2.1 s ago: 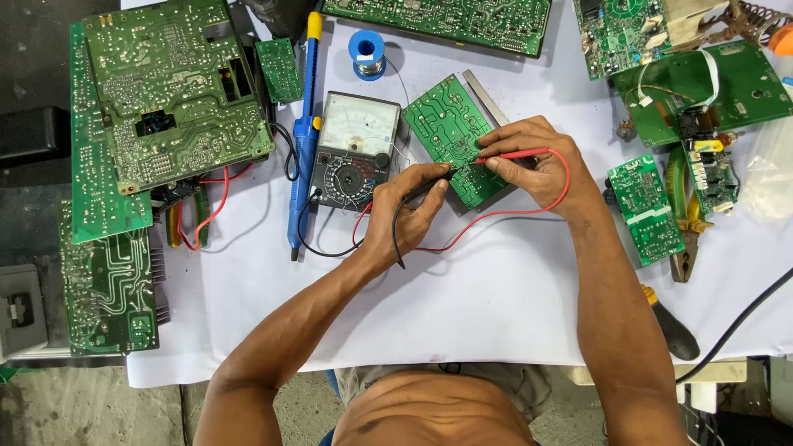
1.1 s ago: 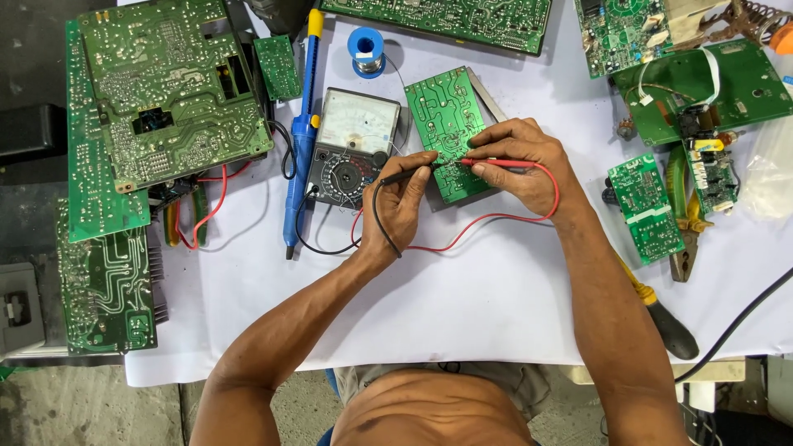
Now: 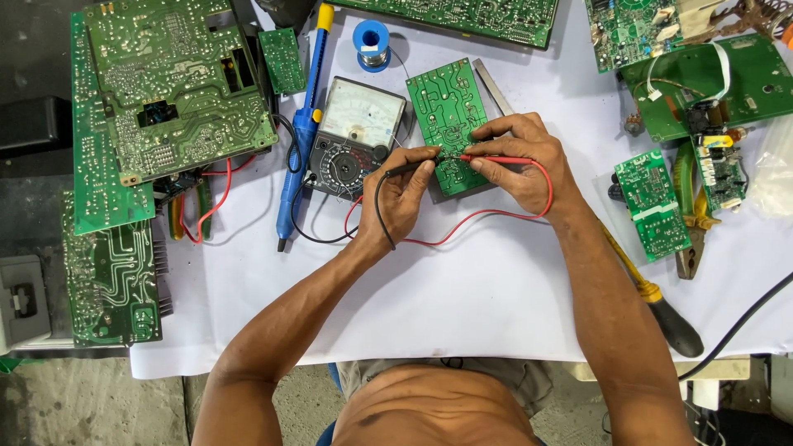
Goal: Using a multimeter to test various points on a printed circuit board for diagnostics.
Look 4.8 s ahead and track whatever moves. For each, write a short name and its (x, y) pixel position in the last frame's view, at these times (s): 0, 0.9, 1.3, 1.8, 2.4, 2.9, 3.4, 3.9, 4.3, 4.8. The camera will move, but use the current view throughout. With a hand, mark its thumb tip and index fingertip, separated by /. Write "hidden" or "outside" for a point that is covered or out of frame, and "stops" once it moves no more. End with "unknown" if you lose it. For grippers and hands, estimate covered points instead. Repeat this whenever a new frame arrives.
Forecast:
red multimeter probe: (496, 159) (499, 153) (499, 153) (502, 150) (499, 152) (501, 150) (499, 150) (496, 149) (497, 146) (504, 144)
left hand: (433, 163)/(436, 155) (428, 159)/(431, 155) (434, 162)/(437, 156) (430, 161)/(435, 153) (435, 164)/(437, 154) (433, 162)/(437, 150) (432, 159)/(435, 147) (432, 156)/(435, 143) stops
right hand: (473, 162)/(469, 149) (475, 156)/(472, 145) (476, 155)/(471, 146) (478, 149)/(473, 140) (474, 152)/(471, 144) (478, 147)/(476, 138) (477, 148)/(474, 137) (473, 145)/(472, 133) (475, 141)/(474, 130) (479, 138)/(478, 129)

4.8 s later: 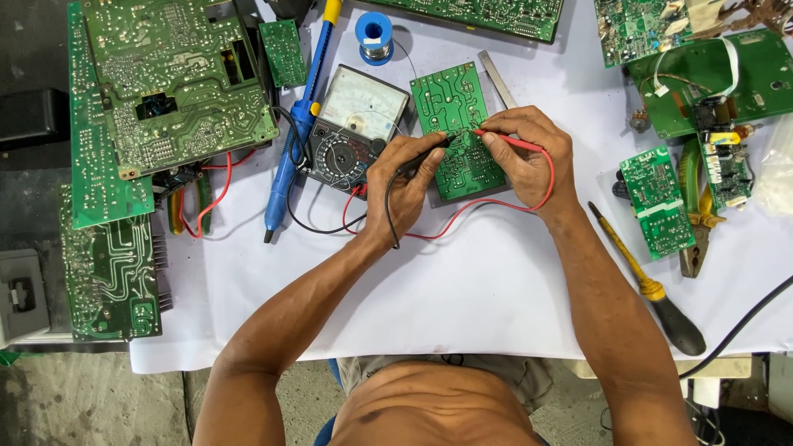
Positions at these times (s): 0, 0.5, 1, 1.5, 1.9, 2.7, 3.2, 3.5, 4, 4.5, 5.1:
red multimeter probe: (508, 140) (512, 136) (511, 134) (511, 135) (517, 139) (520, 147) stops
left hand: (440, 150)/(443, 134) (441, 144)/(446, 124) (444, 144)/(447, 124) (441, 143)/(444, 123) (443, 154)/(448, 140) (438, 161)/(446, 149) (441, 163)/(448, 149) (440, 162)/(446, 147) (437, 158)/(443, 145) (440, 162)/(447, 149) (443, 163)/(450, 149)
right hand: (484, 133)/(482, 124) (489, 128)/(488, 122) (490, 125)/(489, 118) (487, 128)/(487, 121) (495, 135)/(490, 129) (496, 151)/(491, 143) (497, 155)/(492, 146) stops

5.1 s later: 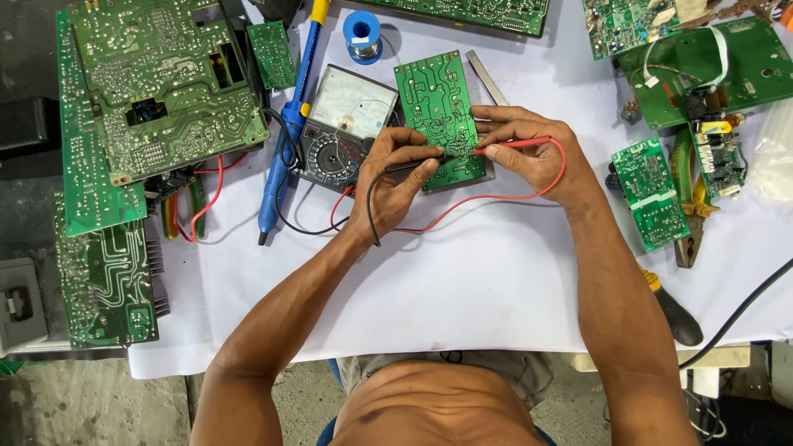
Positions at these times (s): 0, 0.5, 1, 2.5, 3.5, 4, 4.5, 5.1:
red multimeter probe: (511, 145) (513, 143) (514, 142) (510, 146) (489, 158) (485, 160) (483, 158) (476, 161)
black multimeter probe: (416, 164) (419, 165) (420, 166) (415, 166) (397, 156) stops
left hand: (433, 161)/(440, 147) (434, 163)/(442, 147) (437, 163)/(444, 148) (433, 164)/(440, 150) (416, 151)/(423, 151) (412, 151)/(417, 152) stops
right hand: (486, 153)/(483, 146) (489, 148)/(487, 147) (491, 149)/(488, 150) (487, 154)/(483, 147) (457, 162)/(454, 156) (453, 162)/(451, 156) (454, 160)/(452, 153) (449, 156)/(448, 150)

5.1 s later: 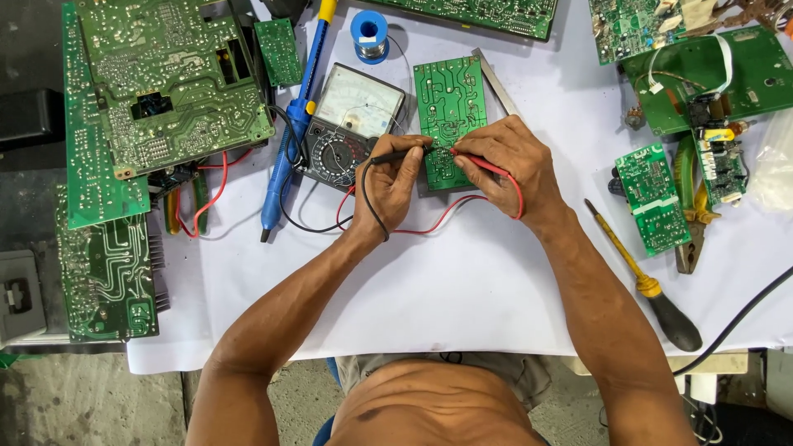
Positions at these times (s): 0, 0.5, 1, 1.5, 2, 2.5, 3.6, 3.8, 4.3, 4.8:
right hand: (454, 157)/(453, 150) (466, 148)/(467, 139) (456, 159)/(455, 148) (461, 158)/(460, 150) (460, 157)/(459, 150) (458, 155)/(456, 149) (460, 153)/(458, 144) (461, 155)/(458, 146) (461, 150)/(458, 140) (464, 148)/(462, 138)

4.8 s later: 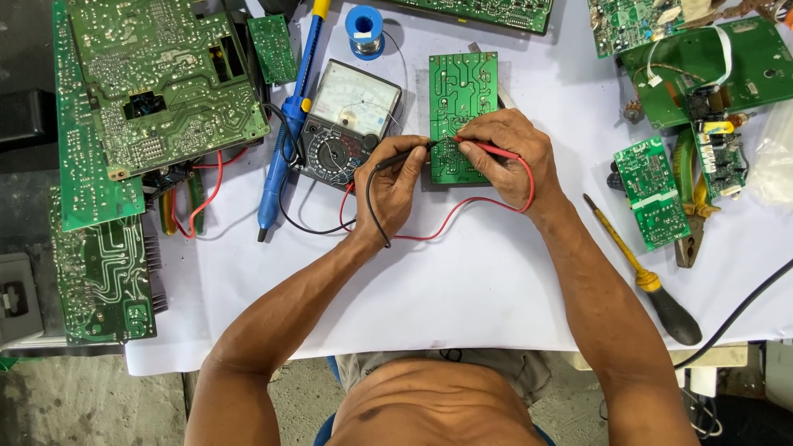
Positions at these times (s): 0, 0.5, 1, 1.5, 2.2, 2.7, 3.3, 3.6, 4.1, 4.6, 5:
red multimeter probe: (488, 147) (494, 147) (494, 151) (494, 152) (497, 146) (497, 145) (498, 147) (497, 146) (497, 146) (505, 139) (504, 140)
left hand: (419, 150)/(422, 142) (420, 152)/(425, 144) (426, 153)/(431, 150) (424, 155)/(429, 153) (423, 150)/(429, 146) (425, 151)/(430, 146) (432, 156)/(437, 150) (431, 156)/(436, 150) (432, 157)/(437, 151) (433, 153)/(436, 143) (436, 155)/(440, 144)
right hand: (462, 144)/(459, 134) (467, 143)/(465, 137) (466, 148)/(464, 144) (467, 150)/(464, 148) (470, 144)/(467, 140) (469, 141)/(466, 135) (470, 143)/(470, 144) (469, 145)/(470, 143) (467, 144)/(469, 137) (476, 136)/(478, 128) (477, 138)/(476, 130)

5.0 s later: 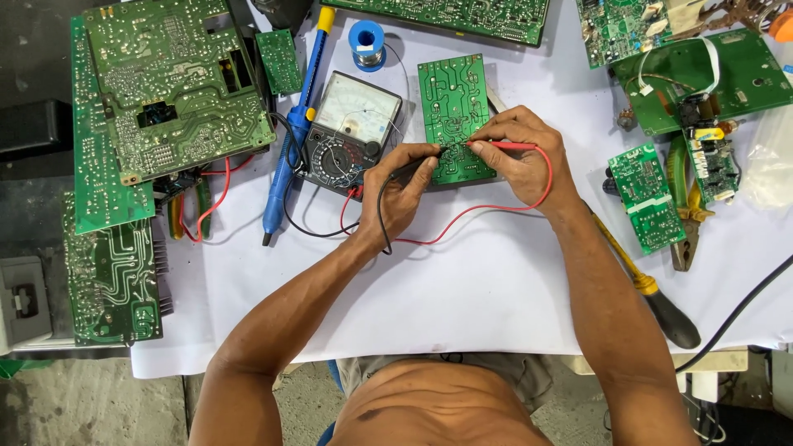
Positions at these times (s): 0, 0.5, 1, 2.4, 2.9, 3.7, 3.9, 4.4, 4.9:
red multimeter probe: (501, 145) (505, 144) (505, 145) (506, 149) (505, 151) (496, 156) (495, 155) (494, 157) (489, 157)
left hand: (436, 159)/(439, 150) (435, 160)/(438, 150) (437, 162)/(440, 152) (434, 166)/(441, 160) (435, 165)/(440, 158) (423, 161)/(428, 158) (419, 162)/(425, 160) (422, 164)/(428, 162) (416, 161)/(423, 159)
right hand: (474, 143)/(474, 136) (478, 141)/(477, 137) (479, 140)/(478, 137) (479, 150)/(477, 146) (478, 153)/(476, 148) (467, 163)/(466, 152) (465, 161)/(466, 153) (464, 162)/(465, 152) (460, 161)/(459, 152)

